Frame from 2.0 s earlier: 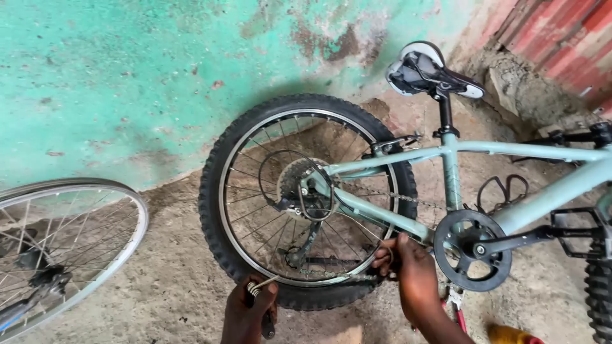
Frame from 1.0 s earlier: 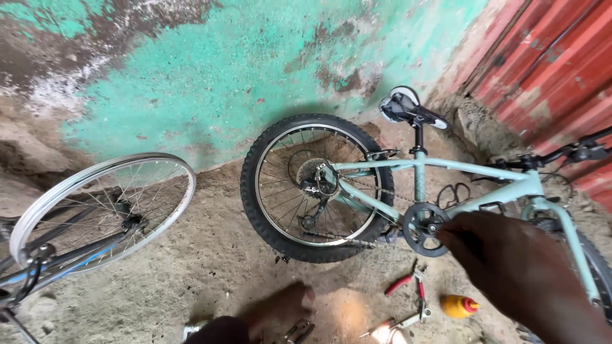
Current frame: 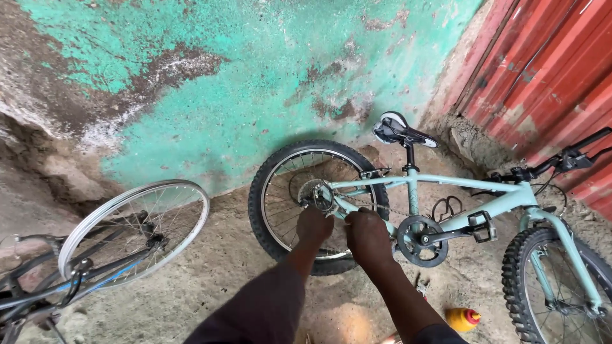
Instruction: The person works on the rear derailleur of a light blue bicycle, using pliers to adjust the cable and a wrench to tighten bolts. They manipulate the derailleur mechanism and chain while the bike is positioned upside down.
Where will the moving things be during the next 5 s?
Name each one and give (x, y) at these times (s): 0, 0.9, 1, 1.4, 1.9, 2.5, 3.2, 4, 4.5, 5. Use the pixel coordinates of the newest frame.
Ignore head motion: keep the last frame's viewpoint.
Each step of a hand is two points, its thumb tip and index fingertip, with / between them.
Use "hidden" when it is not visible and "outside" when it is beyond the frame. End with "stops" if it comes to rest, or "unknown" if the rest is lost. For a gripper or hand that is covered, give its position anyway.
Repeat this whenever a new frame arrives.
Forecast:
thin steel gear cable end: (336, 214) (352, 214) (352, 216) (350, 214) (347, 214) (343, 213) (354, 212) (377, 229) (392, 256) (397, 256)
left hand: (333, 217)/(317, 217) (347, 210)/(350, 209) (350, 211)/(350, 213) (333, 210)/(331, 208) (328, 209)/(325, 202) (344, 213)/(346, 215) (340, 209)/(344, 214) (375, 213)/(385, 214) (344, 201)/(349, 200) (351, 219)/(361, 226)
right hand: (350, 227)/(347, 223) (352, 222)/(361, 215) (357, 222)/(362, 219) (362, 226)/(365, 220) (344, 220)/(345, 211) (340, 222)/(343, 222) (361, 208)/(363, 213) (381, 235)/(391, 241) (443, 284)/(442, 283) (449, 278)/(452, 278)

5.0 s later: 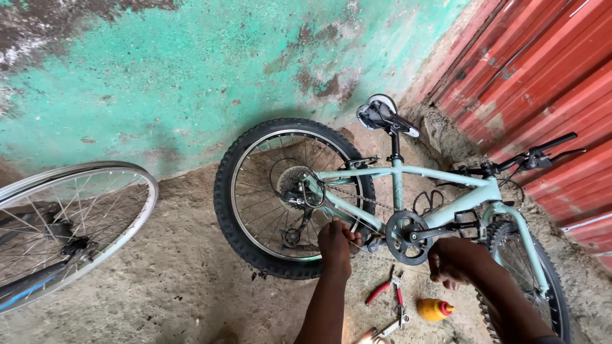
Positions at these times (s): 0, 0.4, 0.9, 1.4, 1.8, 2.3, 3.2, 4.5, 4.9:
thin steel gear cable end: (384, 260) (387, 256) (388, 251) (392, 246) (390, 246) (388, 230) (351, 220) (322, 219) (323, 216)
left hand: (335, 218)/(346, 226) (331, 209)/(336, 202) (325, 209)/(330, 208) (320, 213)/(325, 213) (330, 214)/(324, 217) (324, 214)/(323, 219) (327, 207)/(319, 210) (310, 204)/(319, 211) (298, 205)/(302, 215)
right hand: (437, 283)/(439, 282) (450, 296)/(447, 294) (452, 290)/(448, 289) (451, 282)/(454, 283) (449, 279)/(455, 281) (449, 250)/(448, 250) (359, 223)/(362, 214) (321, 232)/(319, 210) (331, 230)/(329, 213)

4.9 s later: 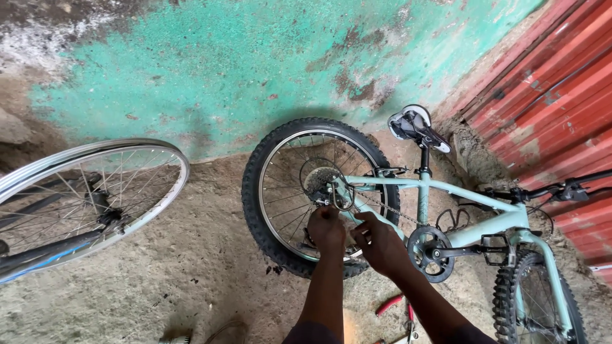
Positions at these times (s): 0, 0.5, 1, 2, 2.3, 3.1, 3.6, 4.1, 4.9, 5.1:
thin steel gear cable end: (348, 220) (346, 214) (353, 246) (352, 263) (361, 270) (377, 239) (372, 237) (374, 242) (362, 251) (351, 232)
left hand: (322, 205)/(325, 215) (335, 213)/(335, 213) (344, 224)/(341, 221) (334, 229)/(331, 227) (346, 228)/(346, 225) (336, 225)/(338, 228) stops
right hand: (357, 235)/(356, 218) (355, 212)/(360, 206) (361, 262)/(358, 267) (380, 300)/(380, 302) (398, 316)/(398, 319) (407, 240)/(411, 238) (388, 245)/(383, 242) (400, 249)/(392, 247) (379, 248)/(375, 247) (356, 238)/(351, 220)

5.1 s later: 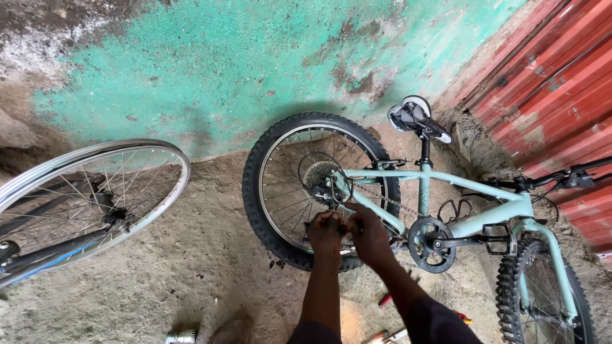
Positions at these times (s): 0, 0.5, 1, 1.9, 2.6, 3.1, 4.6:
thin steel gear cable end: (344, 220) (351, 208) (360, 229) (356, 206) (351, 233) (351, 234) (342, 278)
left hand: (335, 214)/(334, 213) (335, 216)/(330, 215) (330, 214)/(331, 213) (333, 213)/(335, 209) (328, 216)/(331, 212) (329, 216)/(330, 212) (346, 258)/(346, 254)
right hand: (348, 225)/(343, 208) (375, 190)/(372, 184) (383, 236)/(378, 227) (393, 177)/(390, 172) (366, 230)/(357, 232) (367, 228)/(360, 229) (348, 341)/(345, 339)

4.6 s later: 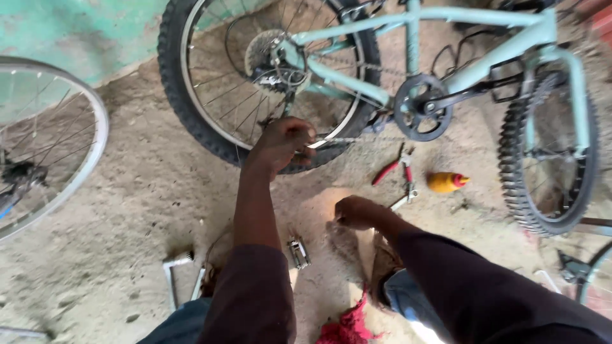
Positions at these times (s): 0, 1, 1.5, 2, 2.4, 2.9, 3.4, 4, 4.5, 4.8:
red-handled cutting pliers: (398, 165) (398, 165) (402, 176) (371, 190) (370, 139) (331, 88) (320, 96) (288, 83) (288, 73) (293, 78)
thin steel gear cable end: (314, 158) (231, 135) (231, 135) (231, 135) (231, 135) (231, 135) (249, 44) (261, 39) (264, 44) (262, 48)
left hand: (310, 132)/(311, 128) (345, 194)/(346, 192) (340, 200)/(346, 199) (355, 183)/(349, 189) (369, 119)/(349, 130) (320, 40)/(323, 51) (253, 50)/(240, 30) (264, 44)/(266, 29) (261, 52)/(268, 36) (255, 48)/(264, 36)
right hand: (336, 217)/(333, 216) (376, 191)/(379, 196) (406, 176)/(416, 175) (375, 178)/(389, 177) (383, 151)/(394, 143) (333, 132)/(343, 93) (318, 88)/(313, 105) (297, 89)/(287, 100) (287, 73)/(281, 80) (287, 68)/(289, 86)

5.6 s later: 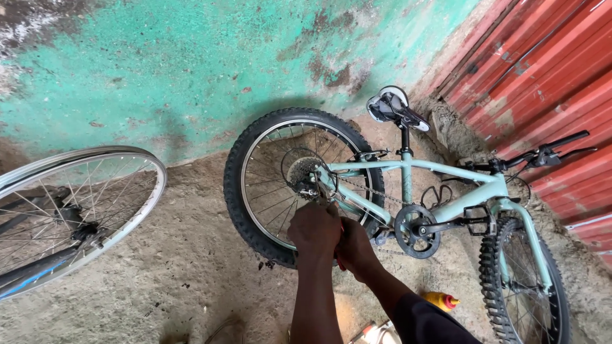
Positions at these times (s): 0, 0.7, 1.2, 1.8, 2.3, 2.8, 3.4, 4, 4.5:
red-handled cutting pliers: (332, 229) (329, 223) (339, 224) (331, 219) (350, 286) (294, 288) stops
left hand: (329, 204)/(321, 220) (336, 208)/(332, 218) (346, 223)/(331, 228) (352, 218)/(348, 222) (284, 203)/(288, 205) (326, 206)/(324, 206) (320, 205)/(323, 202) (312, 212)/(315, 209) (317, 212)/(320, 211)
right hand: (329, 226)/(324, 231) (331, 238)/(331, 247) (334, 237)/(338, 249) (328, 228)/(323, 239) (356, 280)/(382, 294) (344, 203)/(342, 190) (338, 204)/(332, 199) (332, 215)/(330, 215) (342, 203)/(333, 208)

